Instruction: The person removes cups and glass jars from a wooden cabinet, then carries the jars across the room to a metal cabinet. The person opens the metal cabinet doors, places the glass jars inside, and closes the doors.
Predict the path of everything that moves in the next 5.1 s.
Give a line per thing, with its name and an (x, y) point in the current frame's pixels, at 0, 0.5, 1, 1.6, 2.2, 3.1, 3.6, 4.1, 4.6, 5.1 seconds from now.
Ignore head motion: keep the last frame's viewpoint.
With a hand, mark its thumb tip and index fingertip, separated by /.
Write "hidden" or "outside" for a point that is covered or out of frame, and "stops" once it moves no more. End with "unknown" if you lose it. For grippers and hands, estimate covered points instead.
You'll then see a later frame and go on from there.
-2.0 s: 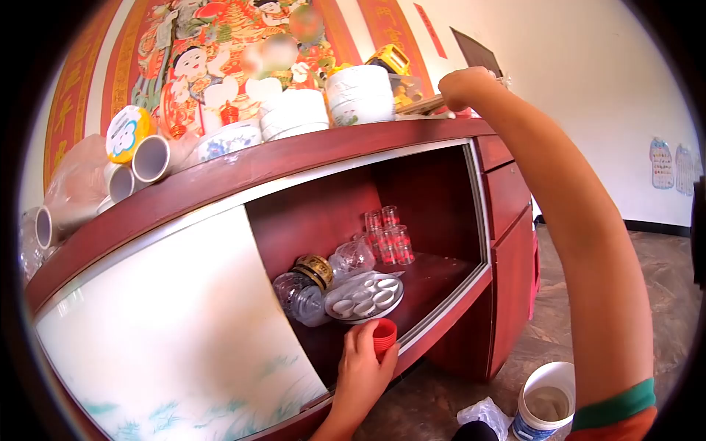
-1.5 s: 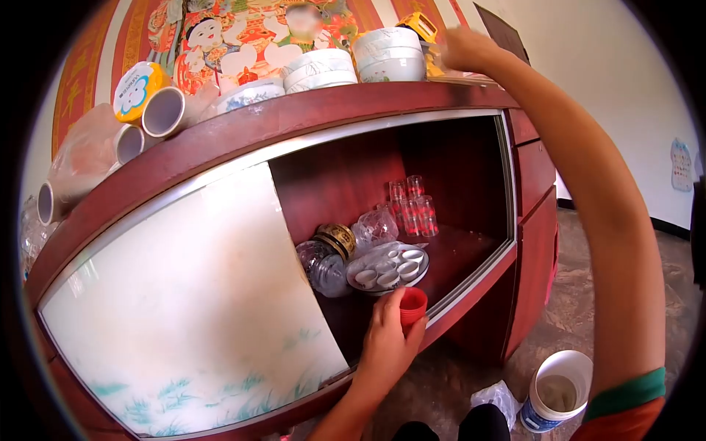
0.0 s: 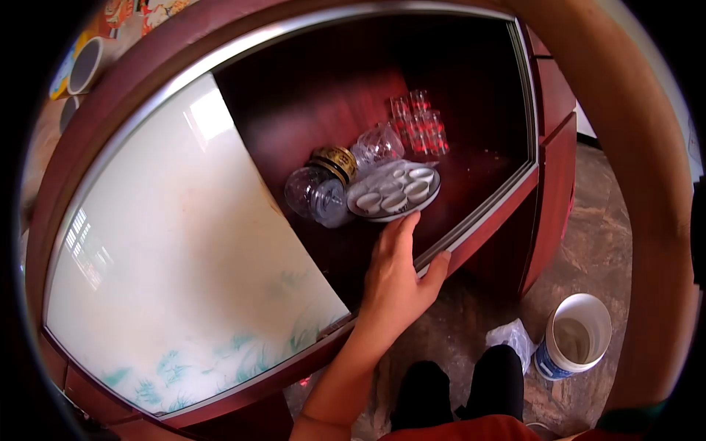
round plate with white teacups: (394, 192) (394, 192) (394, 194) (441, 182) (540, 202) (464, 335) (447, 357) (448, 358) (435, 343) (435, 343)

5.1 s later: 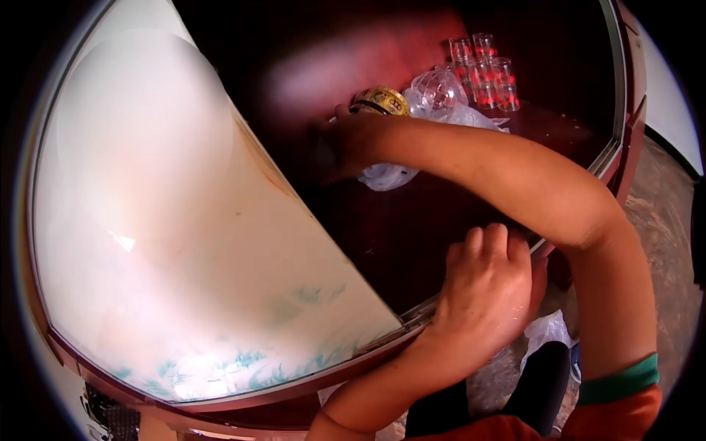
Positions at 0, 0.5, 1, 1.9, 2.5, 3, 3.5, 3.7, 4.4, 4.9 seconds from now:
patterned glass jar with lid: (351, 156) (343, 169) (334, 184) (328, 168) (358, 166) (423, 169) (412, 179) (416, 175) (649, 290) (537, 315)
left hand: (533, 266)/(515, 242) (532, 268)/(512, 253) (539, 267)/(514, 255) (528, 279)/(515, 254) (536, 269)/(514, 266) (537, 266)/(512, 262) (537, 262)/(513, 251) (536, 263)/(512, 250) (534, 268)/(510, 259) (535, 260)/(520, 236)
right hand: (335, 177)/(316, 123) (358, 171)/(322, 132) (349, 193)/(300, 169) (298, 187)/(294, 166) (344, 169)/(328, 147) (401, 185)/(377, 147) (373, 177)/(366, 121) (385, 158)/(381, 119) (682, 235)/(663, 176) (533, 309)/(540, 290)

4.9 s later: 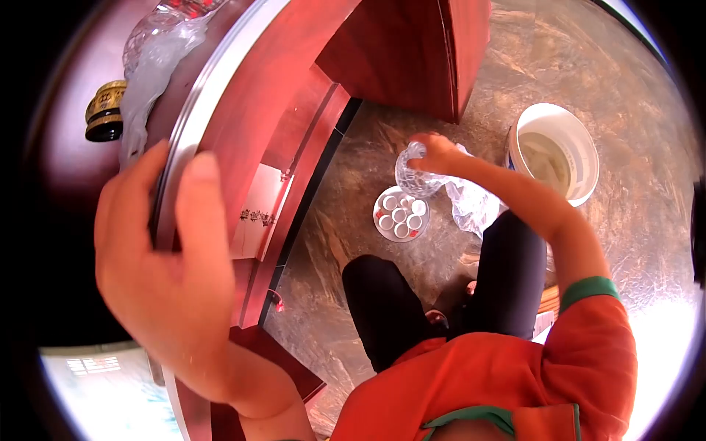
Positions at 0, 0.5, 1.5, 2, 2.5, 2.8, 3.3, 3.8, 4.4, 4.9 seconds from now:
patterned glass jar with lid: (154, 33) (154, 33) (154, 33) (154, 33) (154, 32) (147, 42) (173, 3) outside outside (482, 10)
left hand: (189, 163)/(163, 147) (213, 152)/(171, 136) (198, 205)/(137, 175) (191, 214)/(141, 176) (196, 211)/(157, 186) (199, 185)/(149, 163) (198, 188)/(146, 162) (200, 176)/(145, 156) (202, 166)/(148, 150) (209, 152)/(167, 140)
right hand: (413, 164)/(413, 139) (416, 165)/(412, 141) (267, 10)/(260, 30) (129, 80)/(99, 68) (134, 88)/(121, 61) (132, 83)/(119, 57) (138, 35)/outside (161, 4)/outside unknown

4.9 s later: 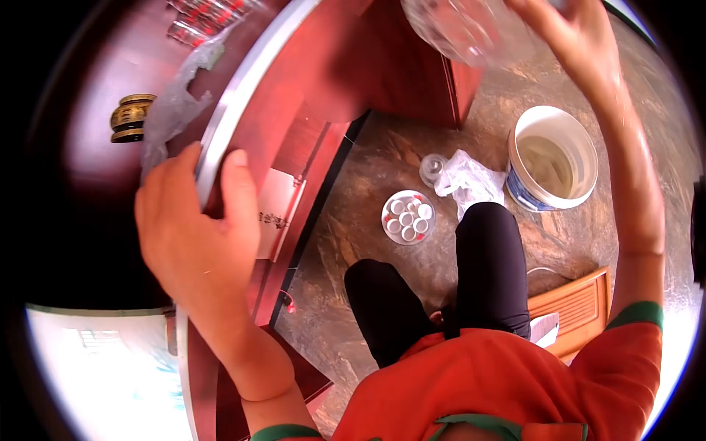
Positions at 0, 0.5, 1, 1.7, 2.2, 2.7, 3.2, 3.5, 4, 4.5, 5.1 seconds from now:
patterned glass jar with lid: (434, 170) (434, 170) (434, 170) (433, 172) (405, 155) (425, 206) (433, 401) outside outside hidden hidden
patterned glass jar with lid: (458, 24) (501, 190) (505, 246) (484, 247) (476, 230) (492, 238) hidden hidden hidden hidden hidden
left hand: (232, 156)/(199, 146) (417, 199)/(411, 169) (437, 184)/(435, 152) (443, 170)/(424, 153) (416, 164)/(395, 139) (432, 223)/(413, 183) (426, 428)/(430, 367) outside outside unknown
right hand: outside (498, 210)/(515, 170) (509, 252)/(525, 227) (490, 259)/(499, 228) (484, 238)/(492, 207) (504, 270)/(519, 205) unknown

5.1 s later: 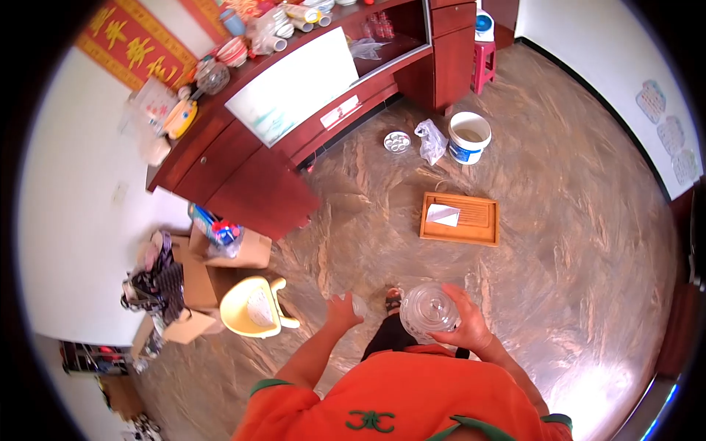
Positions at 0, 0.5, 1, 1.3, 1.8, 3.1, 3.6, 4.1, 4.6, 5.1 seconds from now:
patterned glass jar with lid: (354, 308) (432, 370) (431, 383) (425, 382) (405, 382) (332, 331) (343, 307) (436, 256) (564, 235) (588, 188)
patterned glass jar with lid: (429, 312) (524, 386) (539, 392) (534, 387) (516, 378) (403, 307) (407, 291) (470, 295) (595, 267) (613, 196)
left hand: (362, 321)/(349, 294) (436, 379)/(428, 356) (438, 390)/(426, 370) (435, 389)/(417, 371) (413, 390)/(395, 368) (343, 340)/(322, 316) (346, 318)/(328, 292) (431, 269)/(422, 237) (571, 251)/(563, 219) (594, 199)/(584, 176)
right hand: (432, 333)/(446, 289) (520, 398)/(542, 366) (534, 404)/(557, 372) (532, 399)/(554, 368) (518, 388)/(536, 356) (411, 329)/(419, 277) (411, 312)/(419, 257) (478, 324)/(472, 266) (603, 287)/(590, 245) (622, 211)/(607, 181)

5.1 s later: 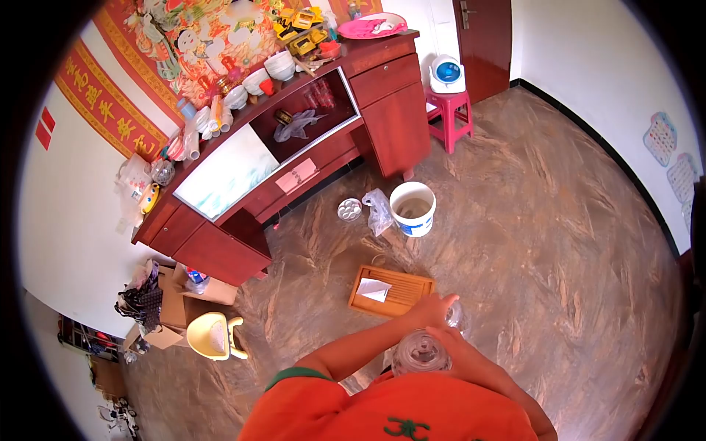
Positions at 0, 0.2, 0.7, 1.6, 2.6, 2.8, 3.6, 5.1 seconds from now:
patterned glass jar with lid: (451, 314) (478, 269) (518, 196) (521, 164) (533, 136) (523, 118) (515, 101) (516, 62)
patterned glass jar with lid: (421, 354) (462, 299) (532, 201) (553, 156) (553, 130) (536, 112) (537, 92) (522, 68)
left hand: (453, 331)/(456, 296) (481, 287)/(480, 253) (528, 209)/(514, 188) (532, 169)/(508, 156) (544, 141)/(526, 128) (532, 123)/(516, 112) (523, 105)/(504, 97) (519, 63)/(508, 59)
right hand: (426, 379)/(429, 331) (478, 320)/(467, 274) (555, 207)/(528, 185) (566, 152)/(541, 145) (567, 127)/(549, 127) (551, 110)/(535, 110) (545, 87)/(529, 90) (514, 37)/(509, 38)

